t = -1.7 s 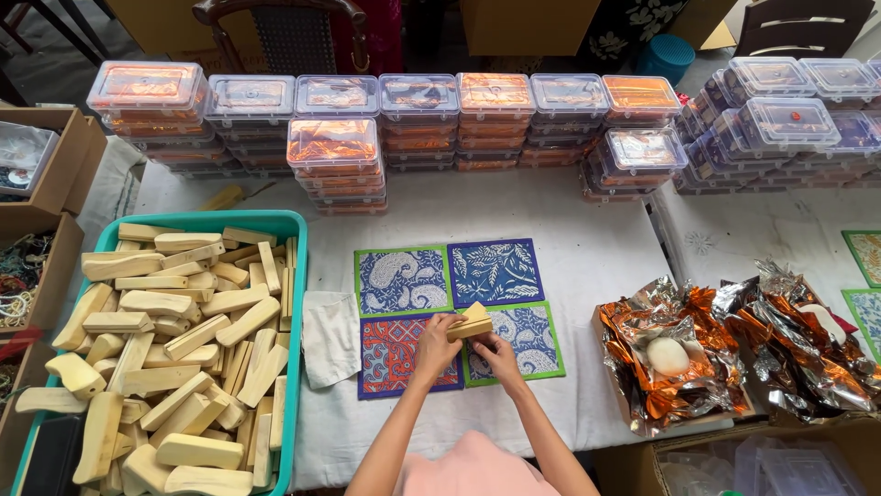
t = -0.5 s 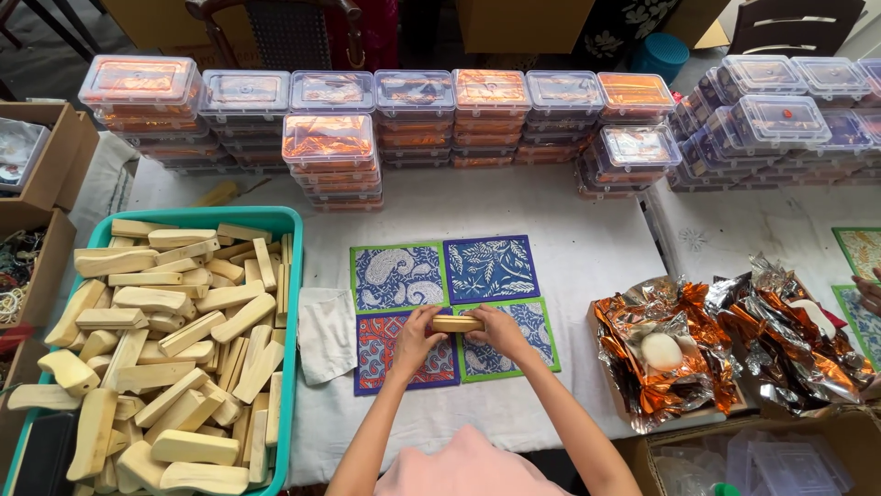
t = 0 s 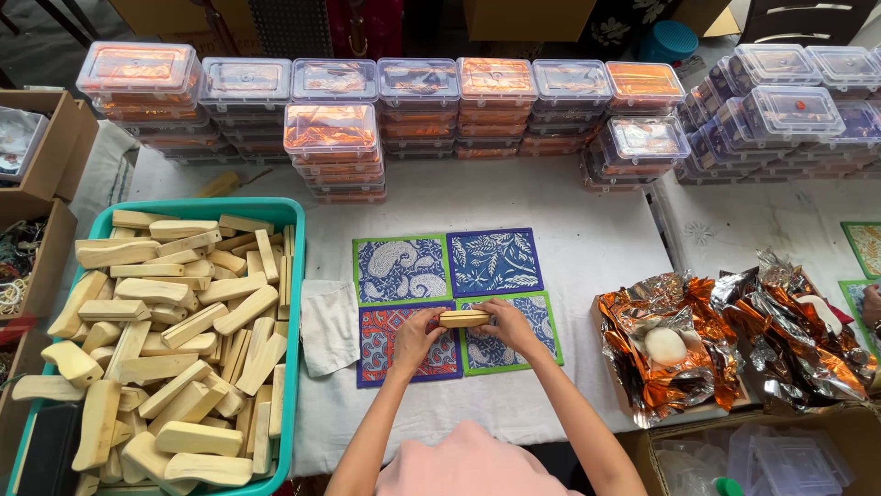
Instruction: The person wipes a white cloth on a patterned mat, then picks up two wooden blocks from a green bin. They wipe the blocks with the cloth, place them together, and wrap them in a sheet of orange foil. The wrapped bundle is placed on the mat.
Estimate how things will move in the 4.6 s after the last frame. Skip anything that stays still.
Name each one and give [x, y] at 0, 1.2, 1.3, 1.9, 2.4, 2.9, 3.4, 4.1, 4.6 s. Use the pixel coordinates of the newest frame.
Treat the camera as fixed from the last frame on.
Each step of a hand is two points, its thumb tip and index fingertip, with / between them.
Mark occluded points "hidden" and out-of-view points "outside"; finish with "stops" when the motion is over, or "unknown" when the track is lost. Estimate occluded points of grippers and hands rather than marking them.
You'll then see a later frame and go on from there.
left hand: [446, 330]/[443, 307] [438, 332]/[435, 310] [439, 331]/[436, 310] [444, 331]/[441, 309] [445, 327]/[441, 307] [444, 326]/[441, 307] [444, 325]/[440, 305] [445, 330]/[431, 297] [492, 329]/[487, 319]
right hand: [476, 333]/[472, 306] [476, 331]/[471, 308] [473, 330]/[469, 306] [481, 329]/[475, 305] [480, 326]/[476, 301] [479, 327]/[475, 303] [479, 324]/[476, 301] [483, 326]/[497, 292] [680, 334]/[678, 332]

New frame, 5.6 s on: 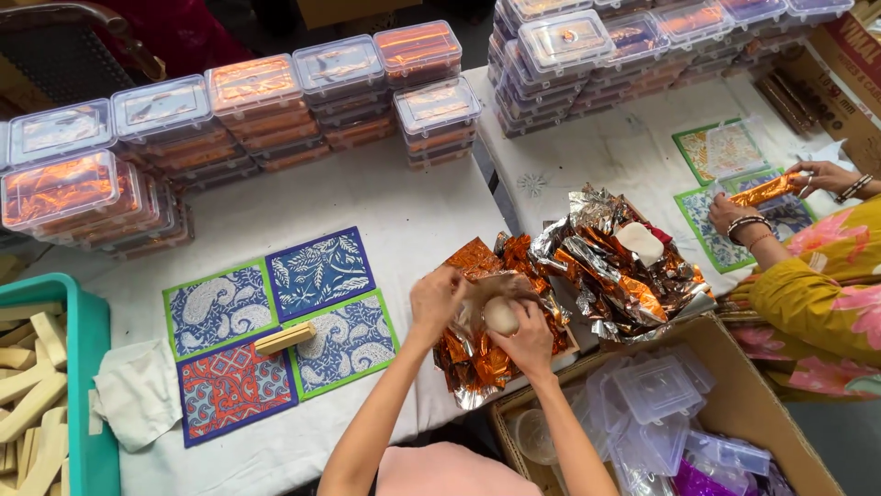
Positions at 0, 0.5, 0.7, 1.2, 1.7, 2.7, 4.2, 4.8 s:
pair of wooden blocks: [285, 339] [285, 339] [285, 339] [285, 339] [290, 340] [300, 341] [304, 345] [307, 347]
orange foil sheet: [471, 270] [417, 257] [371, 278] [300, 327] [305, 341] [230, 314] [283, 328] [287, 327]
left hand: [464, 278]/[458, 283] [397, 284]/[394, 282] [390, 318]/[383, 314] [322, 374]/[313, 357] [285, 360]/[287, 355] [263, 359]/[257, 341] [286, 379]/[272, 354] [282, 371]/[272, 352]
right hand: [489, 332]/[506, 299] [486, 314]/[496, 296] [434, 322]/[427, 316] [351, 337]/[353, 317] [337, 342]/[344, 322] [307, 357]/[294, 331] [320, 354]/[305, 329] [323, 358]/[319, 330]

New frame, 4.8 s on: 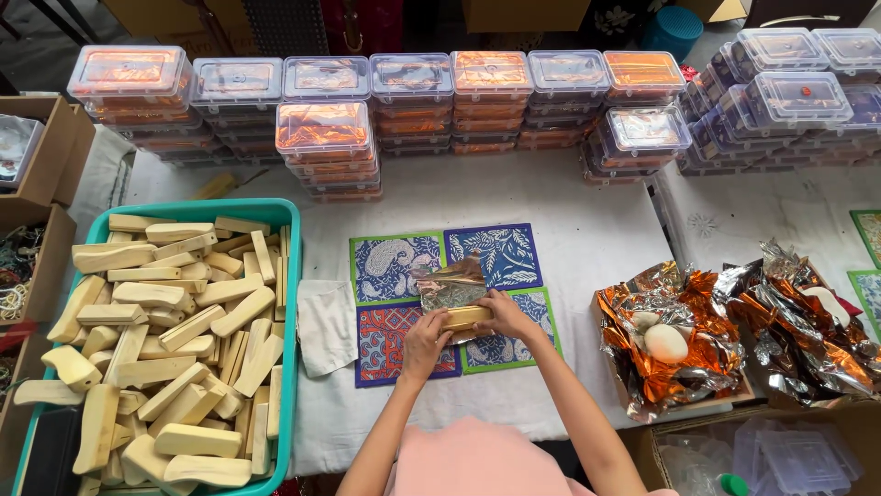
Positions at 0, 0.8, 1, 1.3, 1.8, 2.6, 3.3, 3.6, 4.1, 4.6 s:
left hand: [451, 333]/[447, 313] [449, 331]/[444, 308] [449, 331]/[443, 309] [449, 335]/[443, 306] [448, 335]/[441, 308] [456, 340]/[451, 333] [454, 332]/[449, 302] [452, 326]/[450, 307] [450, 319]/[448, 305] [448, 312]/[447, 300]
right hand: [474, 331]/[472, 304] [477, 334]/[469, 299] [476, 333]/[472, 299] [477, 333]/[472, 298] [479, 331]/[473, 297] [483, 327]/[473, 296] [476, 329]/[470, 296] [478, 325]/[472, 299] [477, 318]/[473, 296] [464, 314]/[468, 291]

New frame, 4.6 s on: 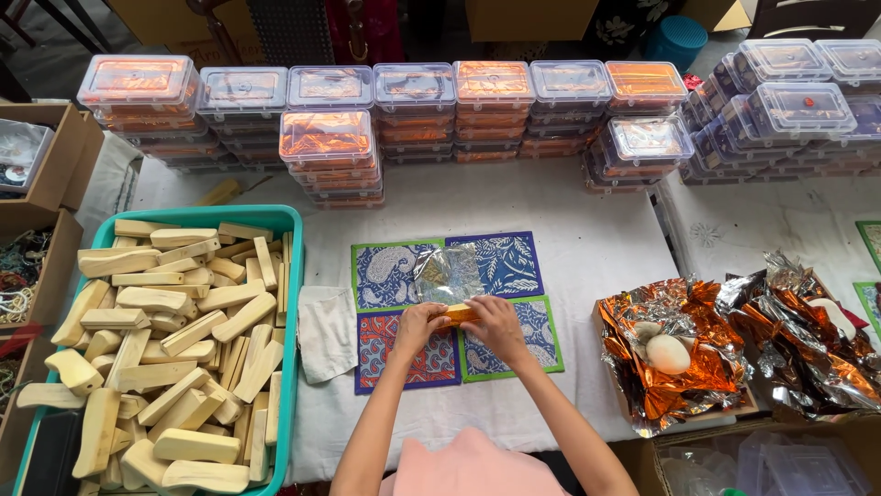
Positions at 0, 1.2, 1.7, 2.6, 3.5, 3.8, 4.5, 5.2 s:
orange foil sheet: [449, 285] [449, 286] [449, 285] [450, 288] [451, 316] [453, 316] [453, 319] [452, 309]
left hand: [448, 319]/[446, 307] [449, 325]/[451, 305] [451, 320]/[448, 300] [451, 310]/[437, 293] [448, 337]/[433, 317] [452, 348]/[449, 316] [447, 351]/[447, 324] [443, 323]/[438, 309]
right hand: [464, 322]/[467, 298] [463, 321]/[457, 301] [460, 311]/[456, 291] [461, 300]/[460, 286] [471, 343]/[461, 315] [470, 346]/[460, 317] [476, 340]/[468, 314] [467, 321]/[468, 301]

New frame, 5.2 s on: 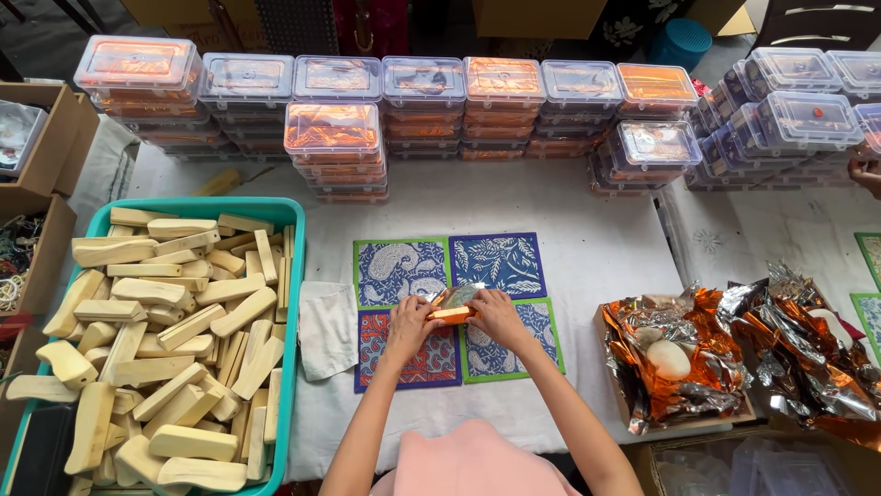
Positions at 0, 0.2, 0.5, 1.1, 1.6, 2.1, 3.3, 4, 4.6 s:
orange foil sheet: [452, 309] [450, 308] [449, 307] [451, 299] [466, 322] [451, 339] [474, 341] [470, 335] [465, 328]
left hand: [442, 323]/[437, 309] [441, 317]/[433, 306] [440, 310]/[437, 289] [450, 318]/[434, 302] [451, 329]/[465, 329] [450, 339]/[444, 316] [449, 345]/[455, 333] [441, 344]/[454, 326] [442, 336]/[453, 314]
right hand: [466, 321]/[468, 302] [466, 315]/[467, 291] [464, 309]/[464, 293] [470, 298]/[494, 271] [479, 321]/[471, 324] [468, 345]/[466, 332] [481, 331]/[480, 322] [484, 342]/[490, 326] [476, 341]/[475, 313]

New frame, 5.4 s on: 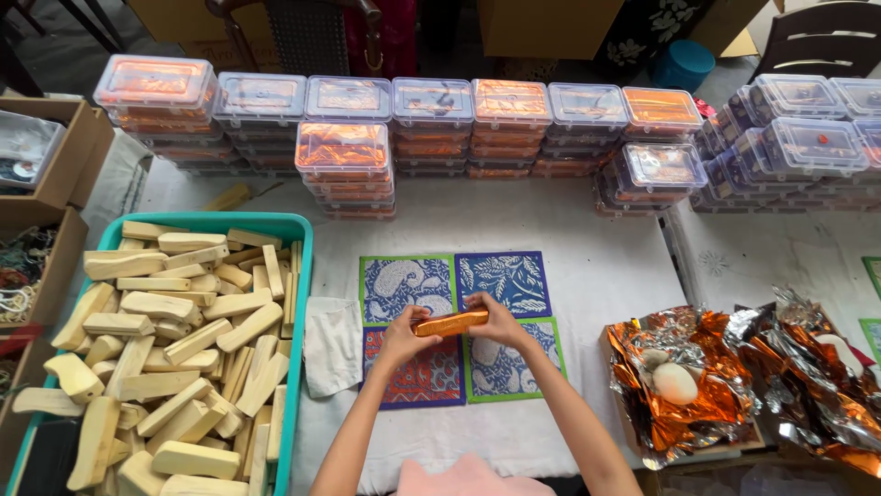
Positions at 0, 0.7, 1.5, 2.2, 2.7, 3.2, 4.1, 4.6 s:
orange foil sheet: [450, 324] [390, 260] stops
white cloth: [333, 344] [333, 344] [333, 344] [333, 344] [338, 340] [460, 356] [454, 352] [450, 352]
left hand: [440, 339]/[427, 314] [358, 269]/[348, 268] [370, 274]/[361, 259] [419, 314]/[409, 292] [365, 344]/[359, 346] [474, 397]/[463, 379] [468, 378]/[458, 348] [472, 392]/[463, 366]
right hand: [468, 331]/[466, 304] [405, 254]/[418, 240] [400, 250]/[409, 234] [452, 299]/[457, 287] [472, 338]/[479, 314] [488, 343]/[491, 327] [473, 336]/[481, 320] [480, 334]/[494, 311]

